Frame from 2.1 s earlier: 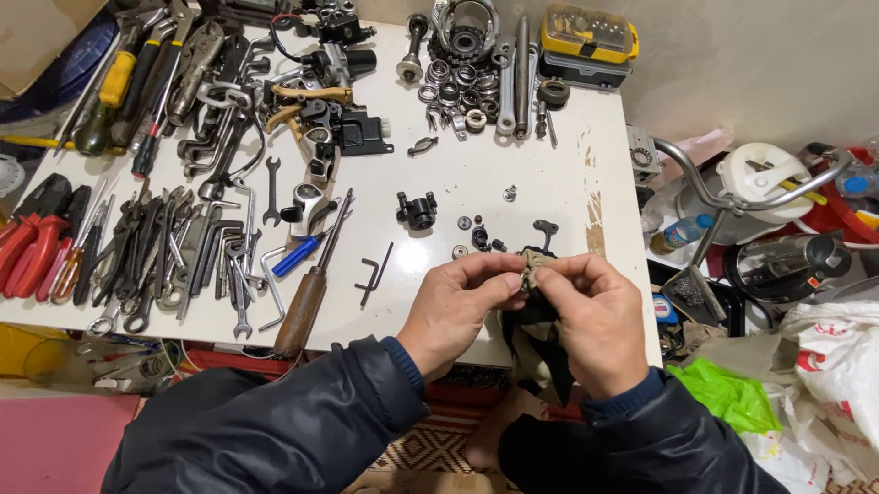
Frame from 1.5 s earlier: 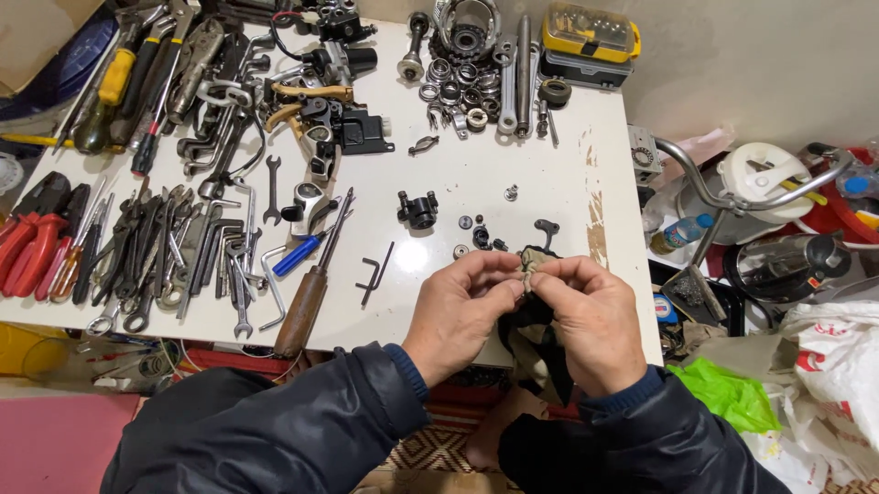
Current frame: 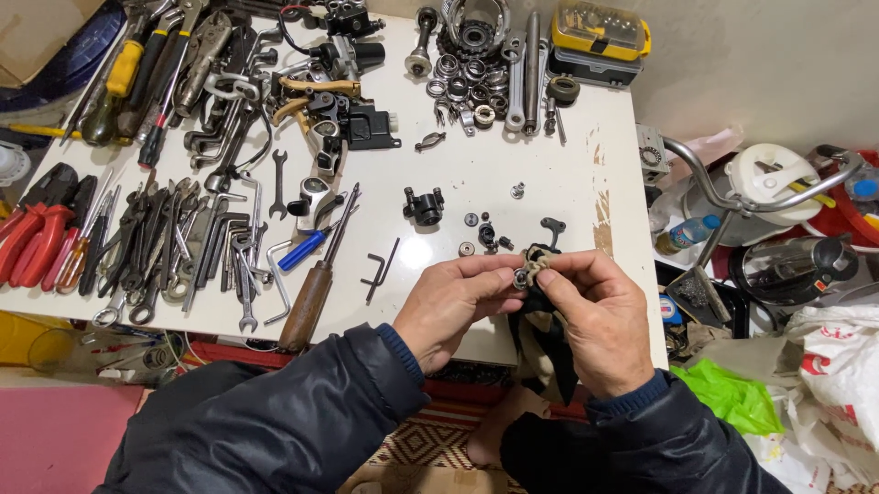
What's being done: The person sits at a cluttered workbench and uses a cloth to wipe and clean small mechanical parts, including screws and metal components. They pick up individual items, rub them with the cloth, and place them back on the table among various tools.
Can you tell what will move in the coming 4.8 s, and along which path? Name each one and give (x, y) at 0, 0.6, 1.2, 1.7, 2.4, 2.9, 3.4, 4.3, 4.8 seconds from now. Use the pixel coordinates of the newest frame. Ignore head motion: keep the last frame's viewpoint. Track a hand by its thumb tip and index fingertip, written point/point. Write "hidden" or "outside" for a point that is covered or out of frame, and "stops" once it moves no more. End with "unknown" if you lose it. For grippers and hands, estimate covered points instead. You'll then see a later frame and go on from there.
left hand: (510, 276)/(520, 263) (518, 276)/(523, 274) (518, 288)/(517, 285) (517, 278)/(521, 276) (519, 275)/(523, 283) (520, 275)/(522, 290) (509, 276)/(512, 265) (517, 285)/(523, 282) (516, 280)/(521, 279)
right hand: (541, 272)/(546, 261) (525, 281)/(532, 270) (529, 287)/(535, 282) (529, 279)/(539, 261) (525, 286)/(529, 274) (527, 289)/(522, 285) (544, 270)/(547, 258) (534, 290)/(530, 282) (524, 291)/(526, 281)

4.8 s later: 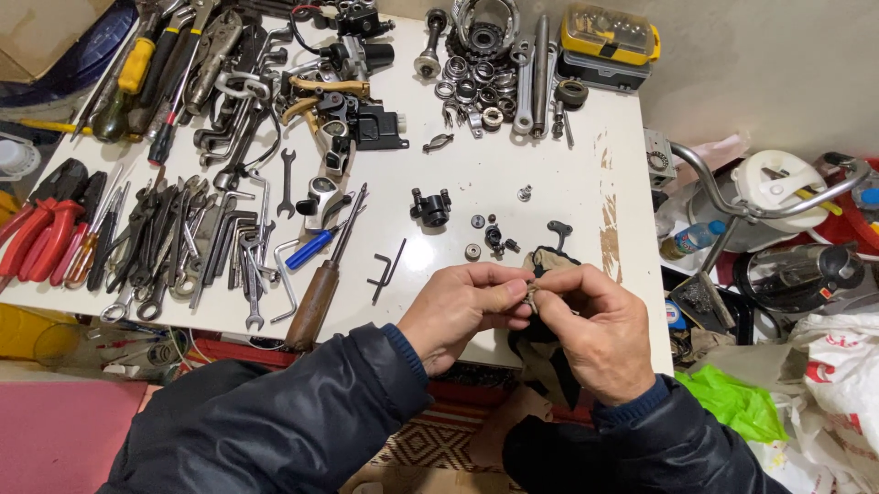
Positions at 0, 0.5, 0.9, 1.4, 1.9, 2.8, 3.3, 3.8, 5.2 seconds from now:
left hand: (524, 282)/(529, 281) (526, 284)/(529, 283) (523, 273)/(528, 271) (523, 273)/(529, 273) (527, 280)/(526, 279) (519, 279)/(522, 267) (518, 273)/(523, 261) (524, 271)/(526, 267) (522, 259)/(522, 282)
right hand: (533, 293)/(535, 284) (542, 294)/(542, 283) (542, 290)/(542, 279) (551, 276)/(548, 266) (538, 288)/(536, 283) (526, 291)/(525, 285) (535, 287)/(536, 277) (535, 283)/(536, 273) (546, 282)/(554, 261)

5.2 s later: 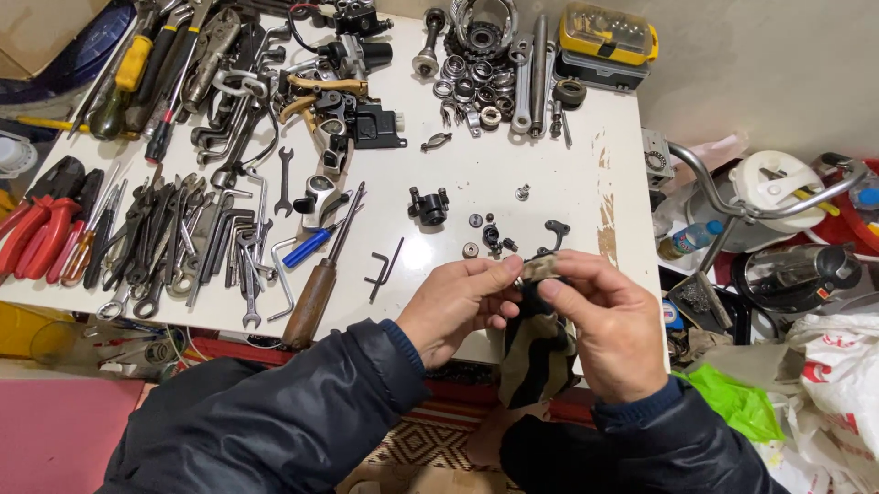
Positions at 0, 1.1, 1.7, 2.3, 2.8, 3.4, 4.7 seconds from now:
small silver ring nut: (521, 279) (540, 281) hidden hidden (539, 289) (534, 278) hidden
left hand: (520, 258)/(521, 281) (542, 287)/(540, 277) (536, 297)/(539, 279) (538, 284)/(544, 273) (542, 296)/(539, 289) (531, 288)/(533, 275) (529, 291)/(522, 276)
right hand: (545, 281)/(553, 261) (549, 288)/(550, 274) (555, 291)/(556, 276) (545, 275)/(548, 262) (550, 287)/(557, 286) (545, 272)/(550, 259) (537, 273)/(543, 263)

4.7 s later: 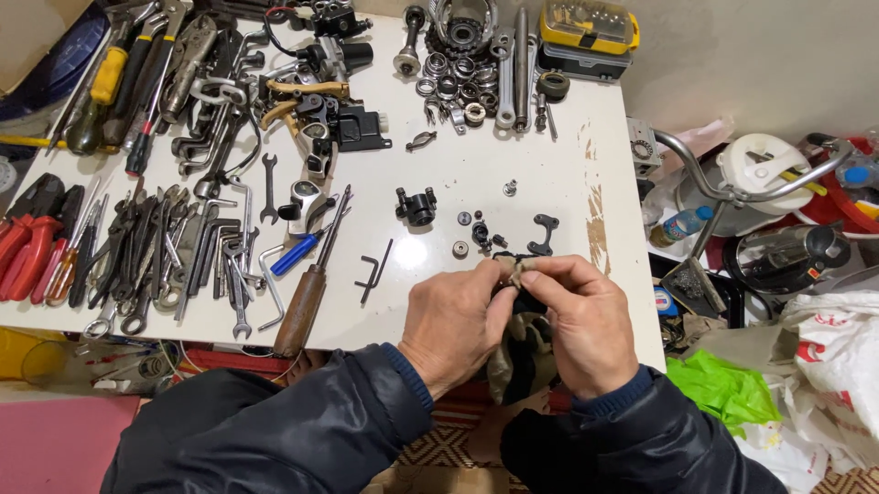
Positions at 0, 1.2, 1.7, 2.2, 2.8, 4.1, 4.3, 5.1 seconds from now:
beige and black cloth: (523, 338) (517, 340) (520, 336) (522, 340) (518, 340) (516, 344) (516, 345) (510, 351)
left hand: (514, 291)/(507, 276) (511, 283)/(513, 279) (518, 287)/(519, 275) (516, 291)/(525, 279) (502, 265)/(507, 270) (525, 292)/(523, 272) (521, 297)/(518, 284) (527, 303)/(523, 297)
right hand: (523, 272)/(528, 261) (522, 279)/(525, 265) (531, 276)/(534, 263) (528, 285)/(534, 274) (525, 276)/(528, 264) (529, 293)/(530, 290) (530, 299)/(528, 289) (531, 304)/(541, 297)

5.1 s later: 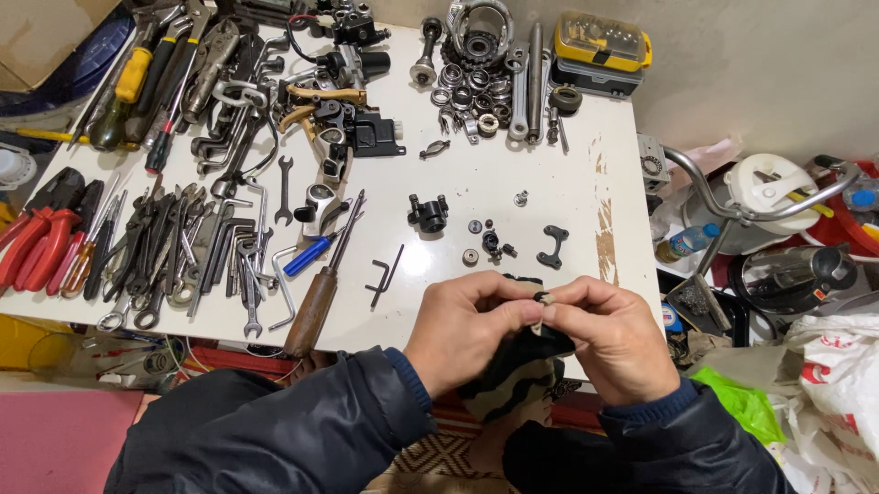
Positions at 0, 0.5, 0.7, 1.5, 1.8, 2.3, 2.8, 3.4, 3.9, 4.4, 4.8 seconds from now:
beige and black cloth: (522, 357) (521, 357) (525, 359) (515, 356) (517, 354) (523, 359) (513, 350) (516, 350) (545, 325) (614, 325) (600, 339)
left hand: (540, 310)/(536, 304) (539, 313)/(529, 310) (538, 320)/(543, 311) (516, 278)/(515, 295) (528, 289)/(522, 299) (538, 314)/(547, 292) (514, 270)/(522, 286) (527, 296)/(520, 295) (499, 273)/(508, 266) (511, 256)/(510, 245) (518, 242)/(509, 220)
right hand: (543, 312)/(554, 305) (540, 312)/(550, 304) (547, 310)/(555, 305) (532, 303)/(526, 290) (535, 304)/(537, 298) (547, 305)/(550, 301) (534, 291)/(530, 277) (532, 299)/(531, 295) (619, 259)/(623, 247) (739, 243)/(753, 240) (632, 297)/(624, 288)

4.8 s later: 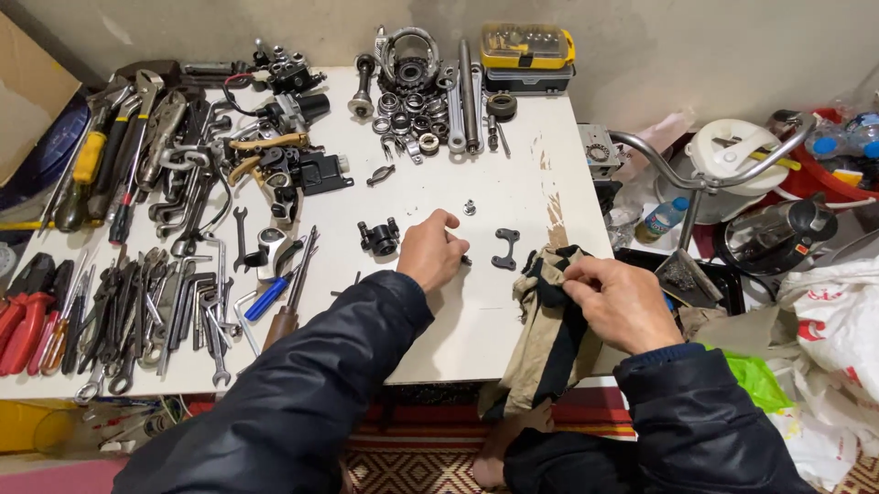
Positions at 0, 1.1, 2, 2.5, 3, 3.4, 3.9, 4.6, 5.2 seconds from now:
left hand: (465, 248)/(454, 228) (431, 221)/(429, 213) (407, 233)/(404, 236) (422, 279)/(423, 265) (425, 276)/(423, 260) (425, 271)/(429, 258) (436, 275)/(438, 269) (425, 286)/(427, 272) (433, 224)/(435, 218)
right hand: (571, 283)/(565, 275) (570, 273)/(560, 265) (554, 280)/(551, 274) (558, 297)/(548, 281) (560, 285)/(555, 277) (557, 276)/(549, 270) (543, 292)/(536, 286) (537, 312)/(534, 293) (540, 306)/(536, 283)

